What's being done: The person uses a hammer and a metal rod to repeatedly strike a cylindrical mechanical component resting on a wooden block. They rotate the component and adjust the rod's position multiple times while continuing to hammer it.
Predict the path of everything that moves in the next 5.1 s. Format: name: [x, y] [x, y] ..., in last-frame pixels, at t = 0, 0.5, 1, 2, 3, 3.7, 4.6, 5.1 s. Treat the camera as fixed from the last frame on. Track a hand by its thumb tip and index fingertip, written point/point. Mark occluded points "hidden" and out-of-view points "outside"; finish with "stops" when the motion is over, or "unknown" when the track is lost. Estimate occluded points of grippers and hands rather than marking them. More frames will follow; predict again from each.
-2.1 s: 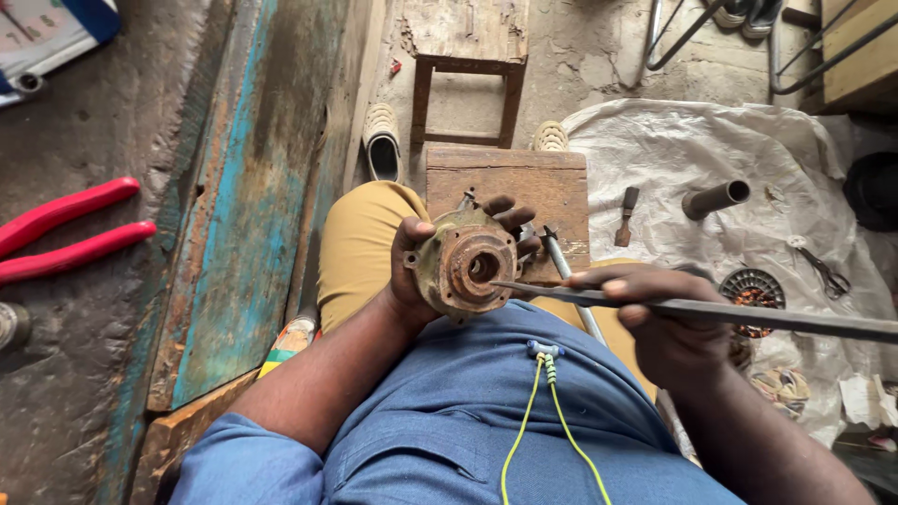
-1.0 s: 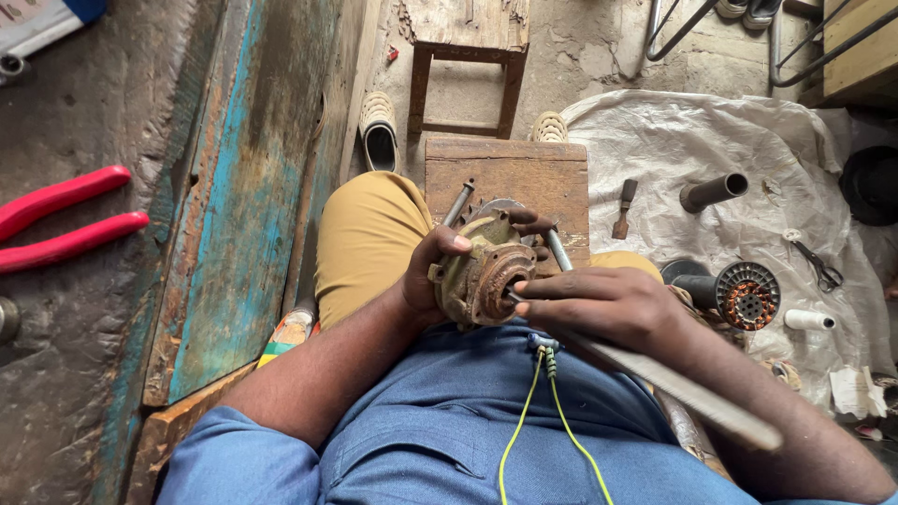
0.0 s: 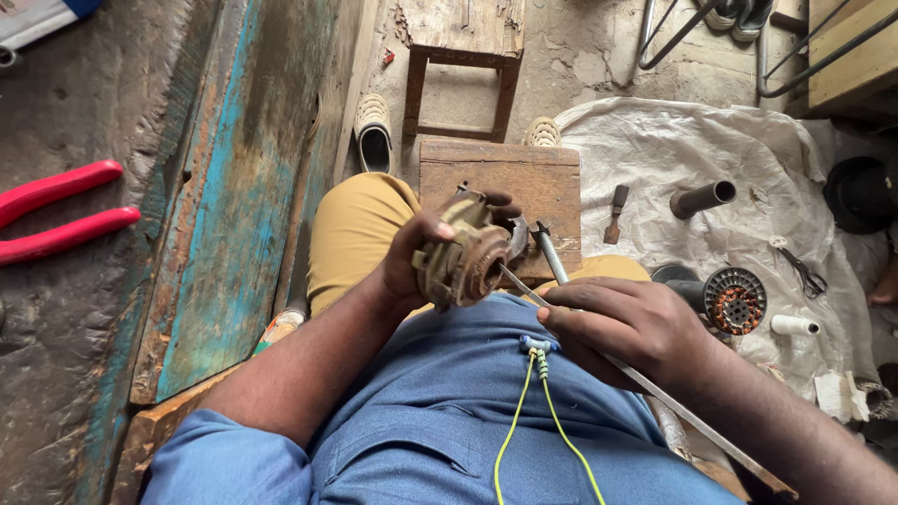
rusty round metal pump housing: [464, 254] [471, 253] [471, 250] [519, 219] [488, 229] [479, 234] [468, 233] [460, 246]
flat metal file with pointed tang: [643, 382] [646, 366] [640, 357] [609, 269] [589, 239] [584, 258] [546, 259] [610, 234]
left hand: [445, 224]/[507, 200] [452, 223]/[510, 203] [453, 213]/[510, 194] [523, 255]/[545, 175] [490, 281]/[523, 138] [481, 288]/[504, 135] [477, 283]/[494, 141] [428, 244]/[509, 150]
right hand: [561, 328]/[553, 313] [569, 325]/[567, 312] [572, 317]/[573, 306] [600, 263]/[599, 279] [598, 269]/[607, 233] [575, 279]/[590, 244] [552, 294]/[557, 260] [605, 269]/[616, 234]

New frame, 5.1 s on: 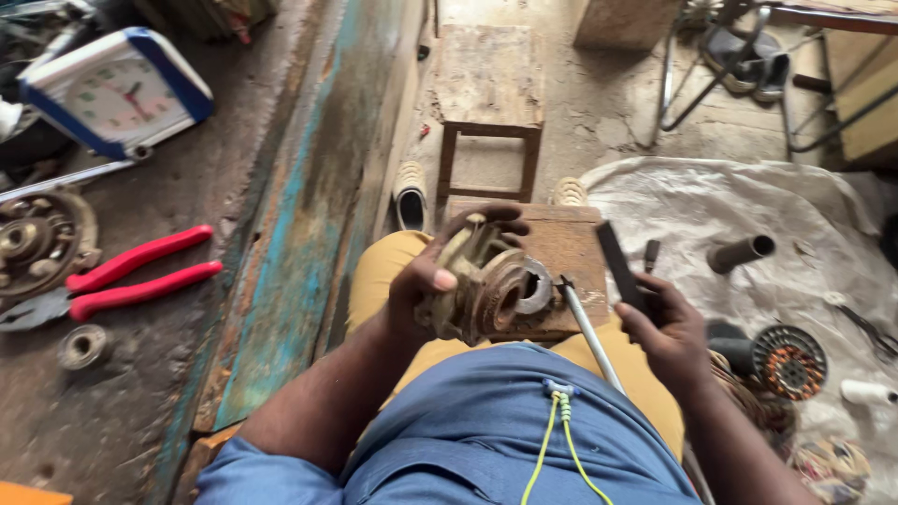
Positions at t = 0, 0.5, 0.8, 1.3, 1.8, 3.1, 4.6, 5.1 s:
rusty round metal pump housing: [478, 285] [491, 341] [491, 356] [476, 274] [492, 279] [521, 284] stops
flat metal file with pointed tang: [623, 278] [673, 301] [661, 295] [659, 301] [655, 318] [627, 312] [604, 317] [590, 337]
left hand: [451, 282]/[517, 206] [423, 322]/[531, 279] [427, 333]/[527, 297] [469, 235]/[490, 252] [518, 282]/[494, 248] [503, 289]/[490, 249] [502, 330]/[513, 243] [502, 326]/[515, 241]
right hand: [622, 310]/[630, 278] [663, 328]/[676, 302] [653, 322]/[666, 297] [653, 329]/[663, 305] [655, 339]/[659, 317] [633, 336]/[632, 306] [561, 314]/[554, 300] [554, 316]/[552, 301]

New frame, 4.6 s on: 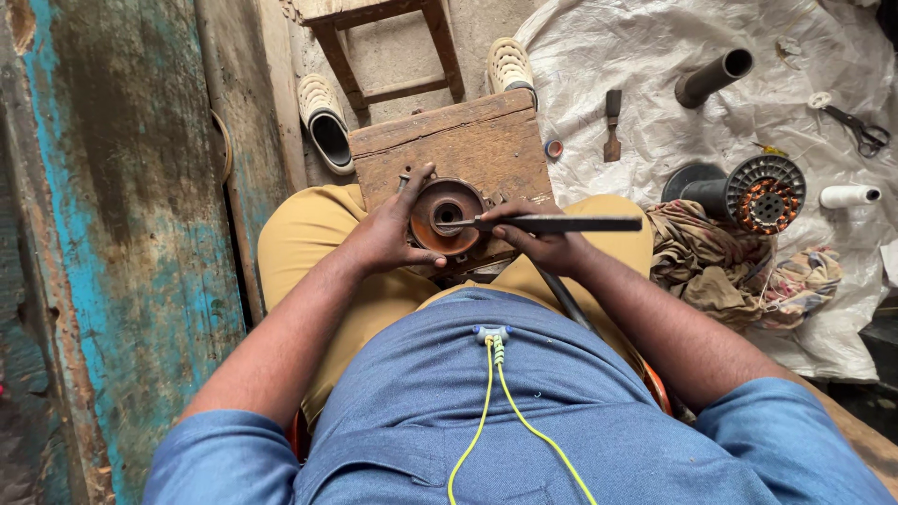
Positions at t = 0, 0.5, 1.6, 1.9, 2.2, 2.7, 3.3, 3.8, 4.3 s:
flat metal file with pointed tang: [547, 223] [534, 253] [547, 204] [545, 203] [547, 201] [546, 197] [543, 203] [543, 198] [543, 193]
right hand: [499, 233]/[488, 219] [490, 239]/[483, 224] [501, 207]/[492, 202] [499, 208]/[491, 203] [500, 209]/[491, 206] [501, 203]/[492, 200] [495, 209]/[487, 204] [494, 206]/[487, 202] [500, 198]/[491, 194]

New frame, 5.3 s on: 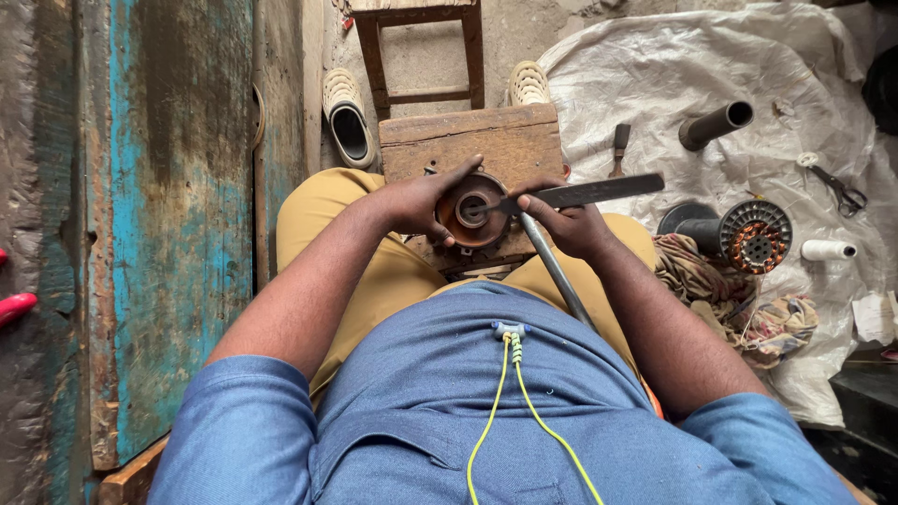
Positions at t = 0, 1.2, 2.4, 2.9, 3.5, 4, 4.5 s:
flat metal file with pointed tang: [572, 195] [559, 193] [533, 216] [526, 159] [531, 208] [562, 181] [446, 224]
left hand: [446, 248]/[478, 150] [451, 255]/[462, 161] [444, 250]/[460, 149] [448, 247]/[465, 152] stops
right hand: [524, 202]/[517, 197] [509, 203]/[503, 192] [487, 218]/[478, 201] [476, 185]/[477, 173] [488, 212]/[485, 201] [512, 187]/[509, 183] [466, 223]/[462, 211]

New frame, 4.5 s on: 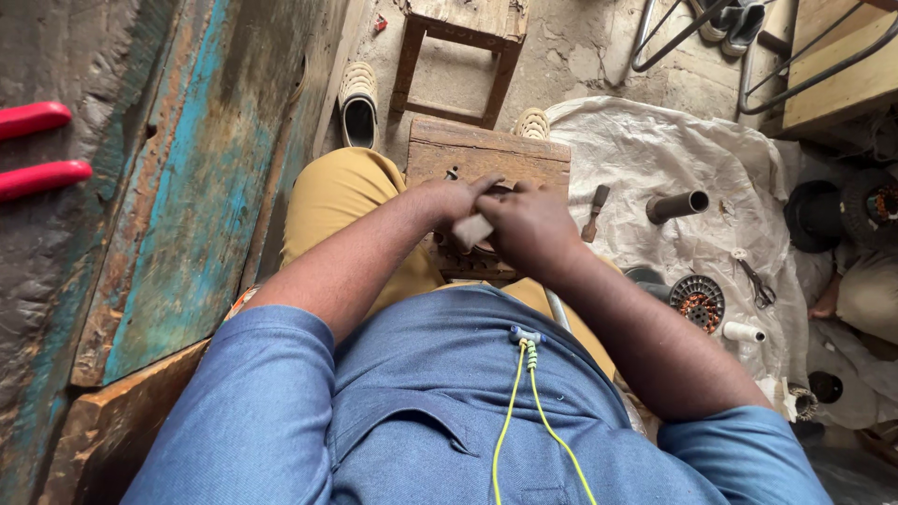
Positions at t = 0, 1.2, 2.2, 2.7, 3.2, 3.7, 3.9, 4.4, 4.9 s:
flat metal file with pointed tang: [474, 229] [615, 221] [628, 226] [647, 244] [639, 274] [583, 263] [569, 259] [579, 251] [576, 226]
left hand: [465, 253]/[499, 167] [505, 220]/[511, 194] [511, 213]/[514, 207] [461, 74]/[456, 84] [452, 114]/[422, 33] [476, 258]/[487, 175] stops
right hand: [493, 233]/[493, 221] [597, 207]/[584, 200] [612, 218]/[597, 215] [635, 231]/[623, 226] [613, 257]/[608, 246] [539, 247]/[546, 233] [529, 239]/[534, 227] [530, 237]/[533, 227] [537, 221]/[533, 217]

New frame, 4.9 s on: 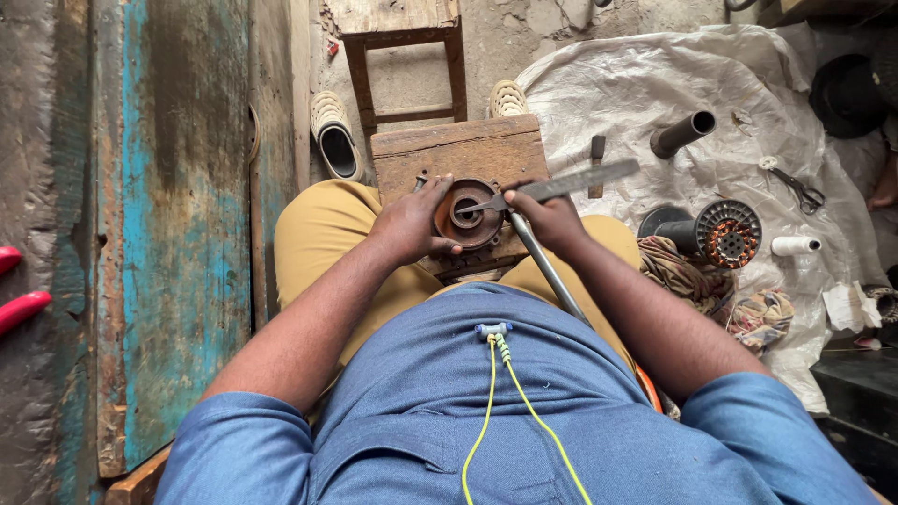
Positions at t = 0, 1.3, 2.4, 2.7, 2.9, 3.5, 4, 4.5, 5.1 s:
flat metal file with pointed tang: [551, 188] [534, 233] [582, 176] [588, 179] [580, 186] [613, 186] [665, 182] [654, 190] [511, 219]
left hand: [458, 256]/[448, 174] [459, 250]/[452, 171] [470, 204]/[467, 206] [470, 212]/[470, 220] [466, 215]/[467, 225] [457, 207]/[448, 212] [448, 200]/[438, 199] [493, 212]/[459, 152] [435, 204]/[432, 194]
right hand: [509, 197]/[506, 194] [502, 229]/[493, 219] [543, 181]/[537, 172] [553, 187]/[544, 177] [552, 193]/[541, 181] [584, 183]/[571, 173] [628, 180]/[620, 169] [610, 187]/[603, 178] [529, 243]/[525, 210]

